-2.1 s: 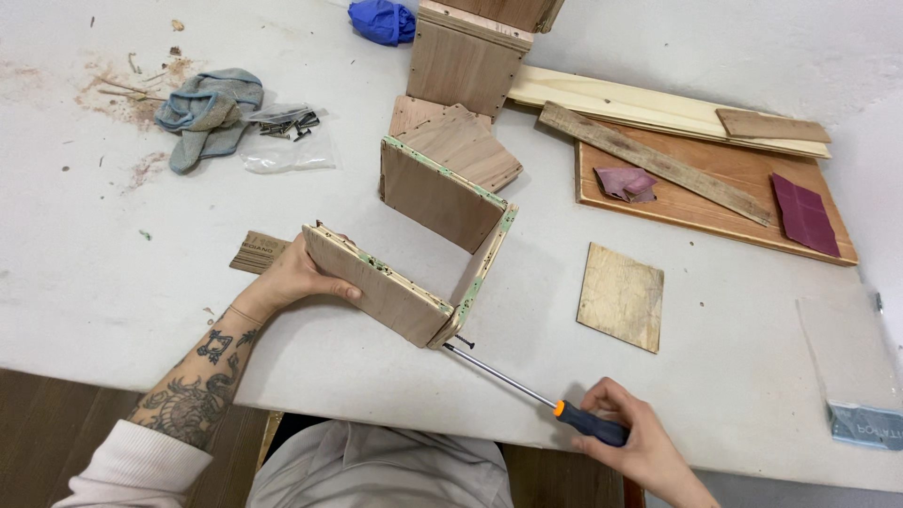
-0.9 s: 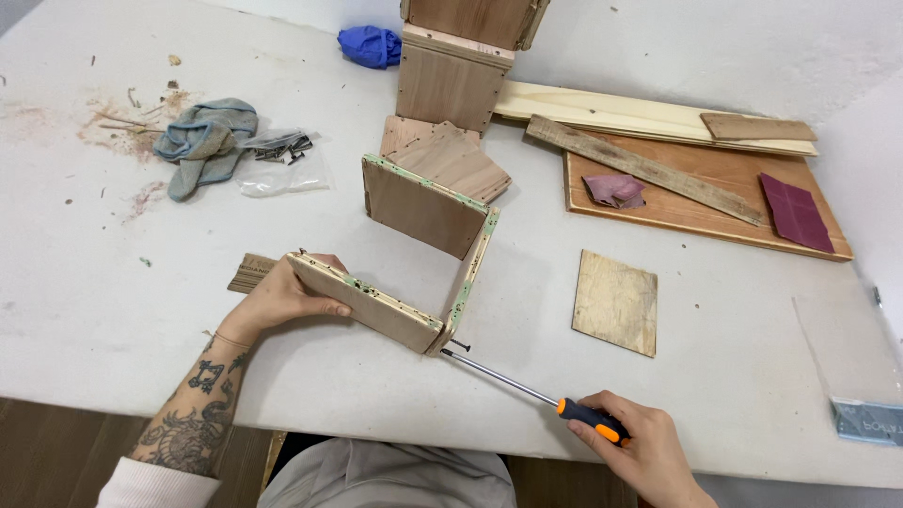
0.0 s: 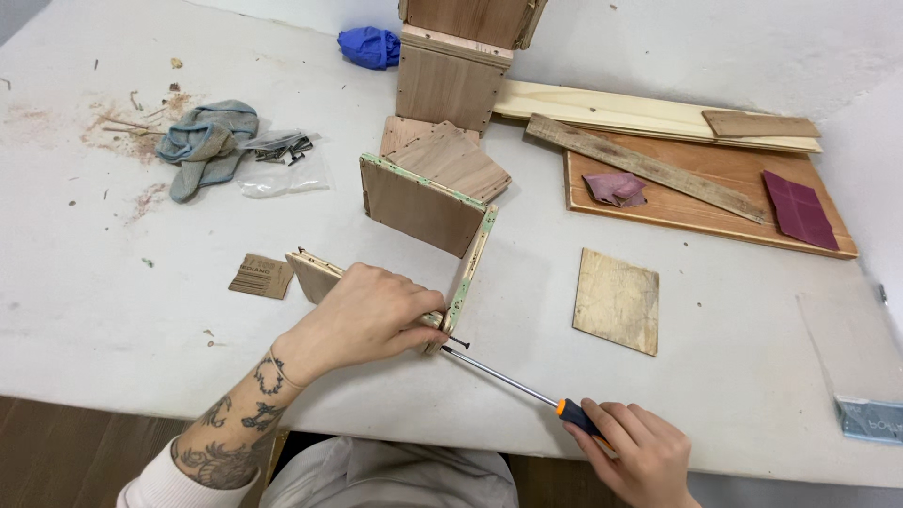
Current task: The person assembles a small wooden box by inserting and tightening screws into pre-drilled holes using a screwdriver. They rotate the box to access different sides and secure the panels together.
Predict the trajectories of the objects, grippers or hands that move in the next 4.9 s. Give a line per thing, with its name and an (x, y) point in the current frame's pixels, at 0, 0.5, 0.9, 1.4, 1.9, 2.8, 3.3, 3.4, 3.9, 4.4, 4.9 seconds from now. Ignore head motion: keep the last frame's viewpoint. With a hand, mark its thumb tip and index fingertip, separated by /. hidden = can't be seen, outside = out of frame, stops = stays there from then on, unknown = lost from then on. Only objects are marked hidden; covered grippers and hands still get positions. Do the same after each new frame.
left hand: (445, 337)/(414, 317) (430, 338)/(404, 320) (433, 349)/(419, 318) (414, 325)/(404, 311) stops
right hand: (568, 422)/(587, 407) (563, 424)/(574, 410) (567, 419)/(579, 407) (557, 425)/(559, 414) (552, 425)/(552, 418) (563, 432)/(565, 417) (562, 432)/(565, 417) (562, 432)/(565, 417) (562, 431)/(568, 414) (559, 426)/(571, 402) (564, 426)/(581, 404)

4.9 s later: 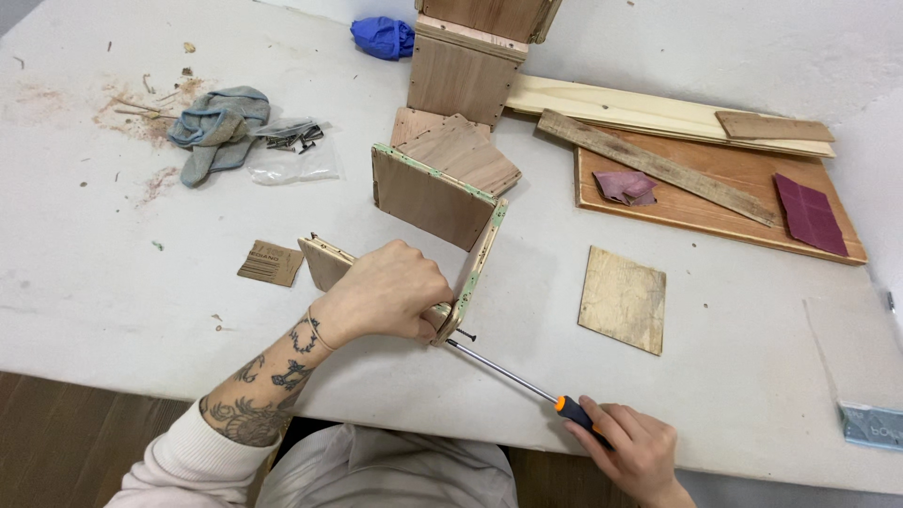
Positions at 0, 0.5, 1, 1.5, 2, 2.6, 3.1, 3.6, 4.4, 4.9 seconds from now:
screwdriver with black and orange handle: (547, 397) (547, 396) (544, 399) (545, 395) (543, 396) (542, 398) (542, 396) (542, 394) (565, 402) (574, 401)
left hand: (425, 323)/(415, 305) (427, 324)/(414, 306) (427, 326)/(418, 306) (425, 328)/(415, 306) (424, 323)/(415, 306) (425, 324)/(414, 305) (425, 323)/(414, 306) (421, 319)/(412, 305) (451, 337)/(411, 306) (454, 344)/(413, 302)
right hand: (567, 423)/(585, 401) (567, 415)/(586, 405) (561, 421)/(577, 406) (567, 418)/(572, 402) (555, 415)/(572, 401) (559, 418)/(570, 408) (562, 413)/(565, 416) (563, 405)/(568, 422) (588, 423)/(588, 428) (598, 431)/(601, 425)

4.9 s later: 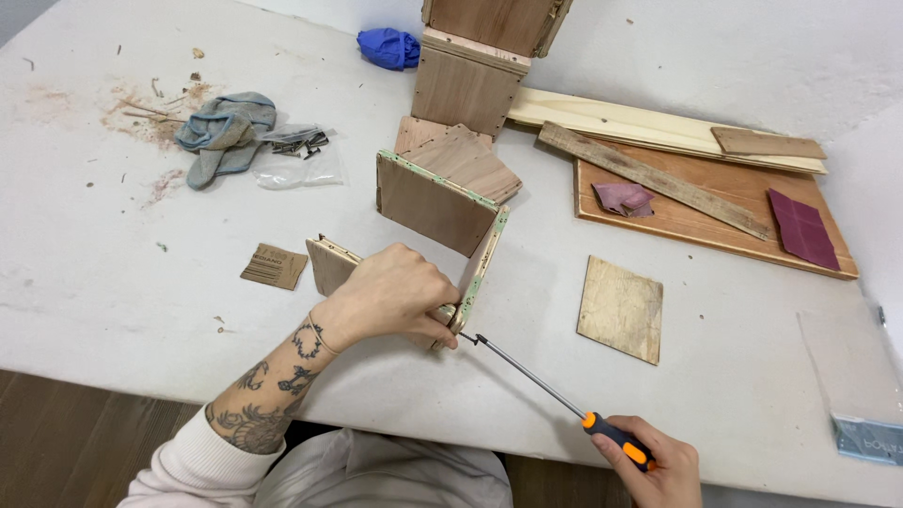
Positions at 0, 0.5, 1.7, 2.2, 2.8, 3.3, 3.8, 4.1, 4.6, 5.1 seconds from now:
right hand: (597, 440)/(600, 434) (602, 449)/(608, 436) (597, 449)/(601, 441) (596, 447)/(601, 441) (592, 447)/(614, 432) (600, 443)/(618, 420) (601, 431)/(618, 409) (599, 427)/(621, 408) (600, 425)/(599, 419) (611, 430)/(628, 421)

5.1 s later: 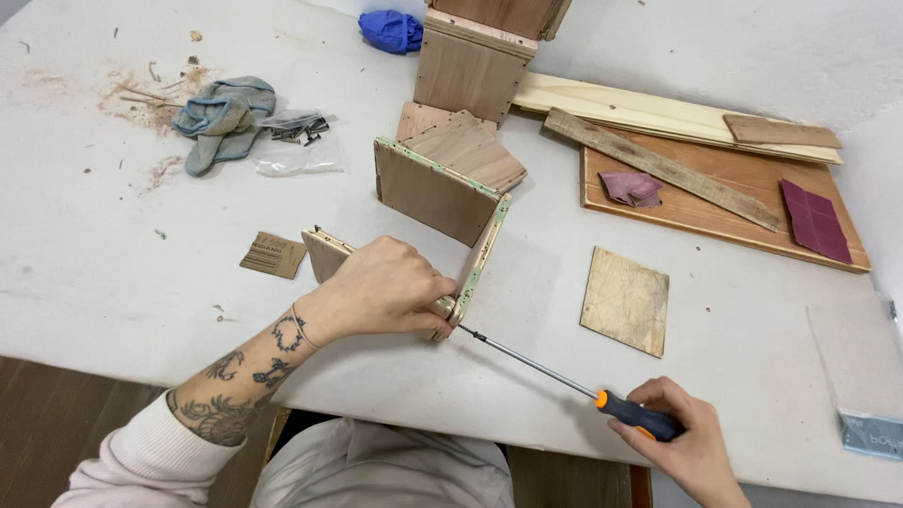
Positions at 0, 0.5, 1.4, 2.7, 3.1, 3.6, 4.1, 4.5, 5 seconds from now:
right hand: (614, 424)/(631, 415) (609, 425)/(609, 410) (601, 421)/(614, 403) (610, 413)/(626, 400) (604, 414)/(632, 400) (606, 415)/(613, 419) (612, 415)/(634, 395) (607, 427)/(612, 415) (604, 414)/(639, 397)

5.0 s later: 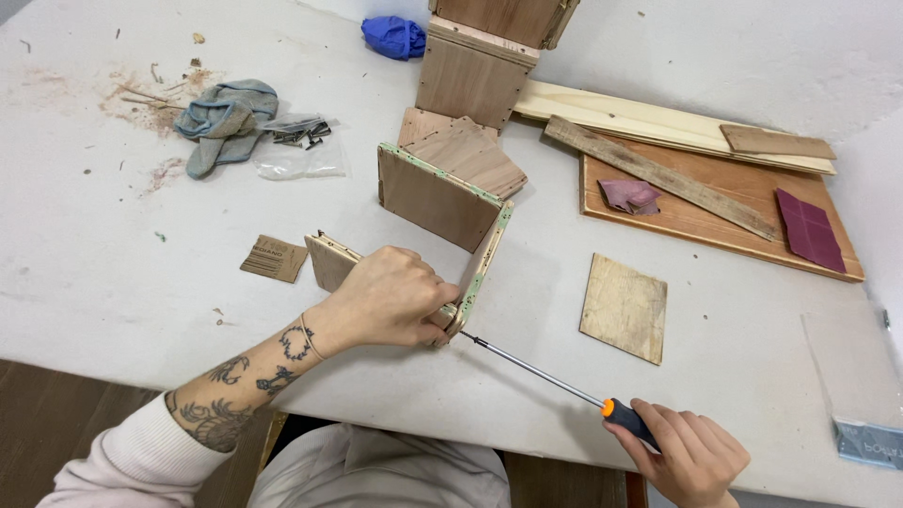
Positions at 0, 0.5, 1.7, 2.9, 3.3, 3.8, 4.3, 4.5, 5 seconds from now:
right hand: (603, 420)/(638, 403) (607, 420)/(610, 420) (611, 420)/(604, 427) (603, 422)/(611, 393) (611, 443)/(598, 435) (634, 400)/(630, 388) (624, 405)/(632, 384) (624, 406)/(631, 385) (613, 415)/(624, 399)

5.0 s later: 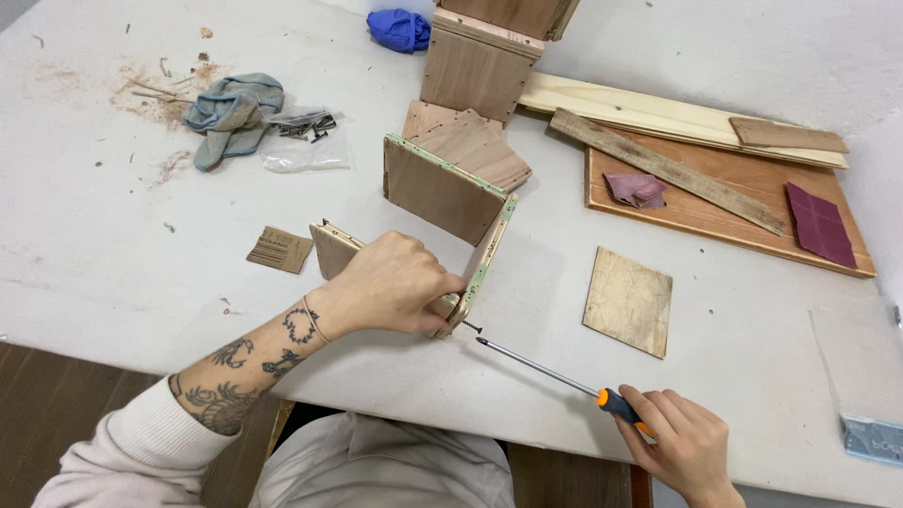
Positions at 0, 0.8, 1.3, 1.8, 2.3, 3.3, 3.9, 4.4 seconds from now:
screwdriver with black and orange handle: (581, 388) (614, 342) (582, 348) (614, 268) (480, 227) (493, 228) stops
three-sided wooden box with green-marked edges: (433, 237) (425, 213) (434, 223) (433, 238) (429, 239) (424, 242) (429, 241) (431, 238)
left hand: (438, 319)/(424, 295) (444, 275)/(418, 235) (445, 312)/(438, 266) (428, 332)/(426, 296) (432, 334)/(419, 303) (427, 335)/(411, 316) (428, 331)/(422, 308) (432, 329)/(422, 299)
right hand: (615, 407)/(627, 391) (609, 388)/(609, 391) (577, 391)/(583, 398) (542, 305)/(540, 286) (453, 278)/(457, 277) stops

